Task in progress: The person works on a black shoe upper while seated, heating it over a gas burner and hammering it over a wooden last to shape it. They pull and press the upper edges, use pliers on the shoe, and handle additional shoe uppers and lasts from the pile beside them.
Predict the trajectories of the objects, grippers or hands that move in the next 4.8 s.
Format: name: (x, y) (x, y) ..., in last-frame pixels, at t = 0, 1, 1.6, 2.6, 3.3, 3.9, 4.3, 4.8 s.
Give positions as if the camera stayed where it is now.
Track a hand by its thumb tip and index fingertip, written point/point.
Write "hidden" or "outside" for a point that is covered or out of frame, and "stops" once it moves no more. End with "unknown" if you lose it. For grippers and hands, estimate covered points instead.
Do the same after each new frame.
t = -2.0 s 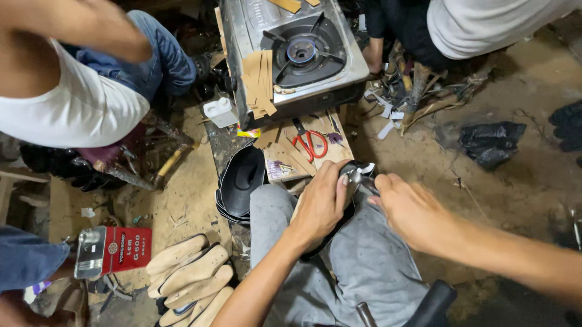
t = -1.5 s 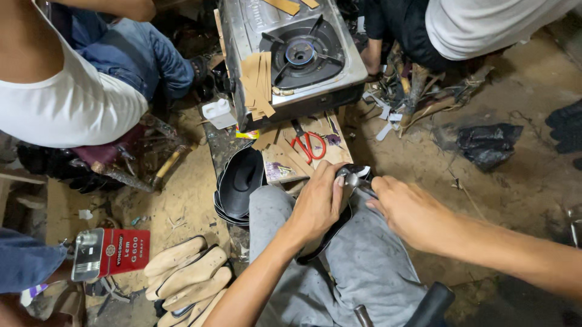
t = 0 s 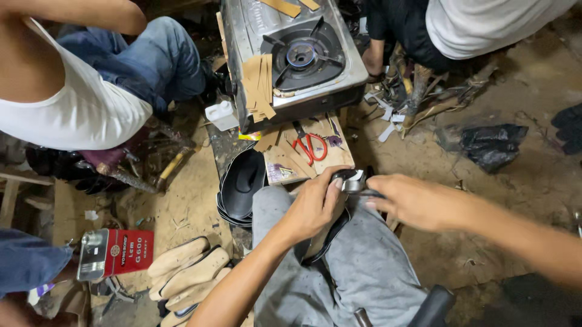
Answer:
black shoe upper on a wooden last: (327, 221) (323, 225) (334, 240) (336, 242) stops
black-handled metal pliers: (364, 190) hidden outside stops
long-headed metal hammer with black grip: (433, 307) (414, 321) (427, 236) (362, 228) (349, 204) (379, 242) (354, 223) (452, 234)
left hand: (340, 182)/(347, 168) (314, 176)/(322, 160) (337, 206)/(336, 187) (332, 202)/(331, 182) (328, 202)/(329, 181) (288, 185)/(335, 179) stops
right hand: (365, 207)/(373, 203) (411, 322)/(401, 300) (422, 267)/(417, 241) (360, 230)/(362, 211) (346, 216)/(350, 199) (358, 243)/(365, 228) (359, 238)/(365, 220) (393, 242)/(382, 229)

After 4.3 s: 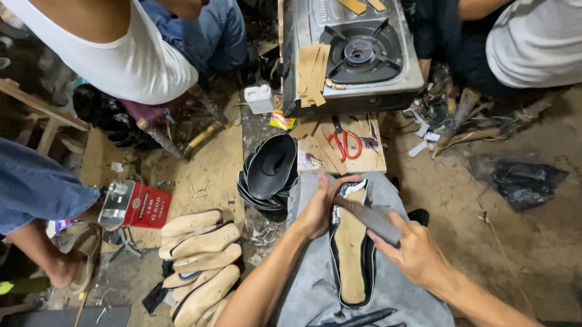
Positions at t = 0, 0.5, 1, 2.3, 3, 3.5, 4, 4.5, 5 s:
black shoe upper on a wooden last: (352, 245) (354, 243) (354, 253) (369, 236) (356, 232) (351, 218) (352, 237) (349, 240) (347, 239)
black-handled metal pliers: (364, 319) (364, 319) (364, 319) hidden hidden hidden (400, 194) (384, 192) (390, 196)
long-headed metal hammer with black grip: (377, 223) (491, 246) (418, 310) hidden hidden (459, 311) stops
left hand: (320, 174)/(362, 180) (318, 173)/(364, 183) (357, 216)/(357, 202) (300, 172)/(351, 185) (337, 175)/(356, 157) (349, 182)/(344, 157) (332, 198)/(348, 186) (347, 210)/(342, 193) (348, 213)/(342, 192)
right hand: (377, 240)/(386, 225) (421, 246)/(409, 233) (414, 295)/(417, 273) (373, 273)/(399, 254) (364, 277)/(360, 264) (351, 310)/(334, 298) (356, 218)/(381, 216) (356, 208)/(367, 210) (361, 210)/(369, 212)

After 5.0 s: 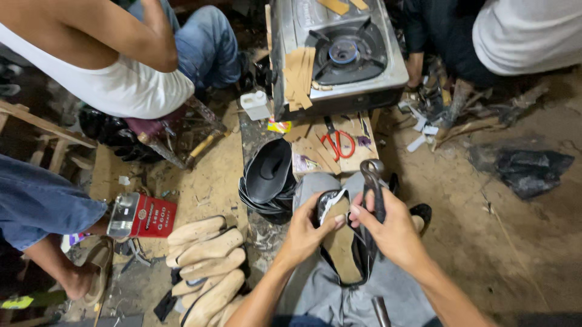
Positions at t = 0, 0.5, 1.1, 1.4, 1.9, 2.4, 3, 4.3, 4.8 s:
black shoe upper on a wooden last: (343, 238) (331, 190) (334, 187) (330, 181) (335, 183) (335, 182) (334, 187) (329, 192) (324, 194)
black-handled metal pliers: (374, 193) (378, 230) (381, 204) (361, 199) (362, 181) (354, 177) (353, 183) (348, 189) (341, 193)
left hand: (342, 212)/(336, 192) (342, 189)/(336, 159) (344, 188)/(342, 158) (337, 181)/(335, 150) (345, 180)/(335, 150) (340, 180)/(333, 153) (327, 181)/(333, 153) (321, 186)/(316, 139) (314, 188)/(311, 142)
right hand: (355, 208)/(363, 209) (383, 238)/(363, 232) (365, 204)/(366, 215) (351, 196)/(347, 210) (356, 193)/(364, 181) (363, 199)/(369, 180) (356, 199)/(367, 189) (366, 211)/(367, 198) (370, 212)/(364, 201)

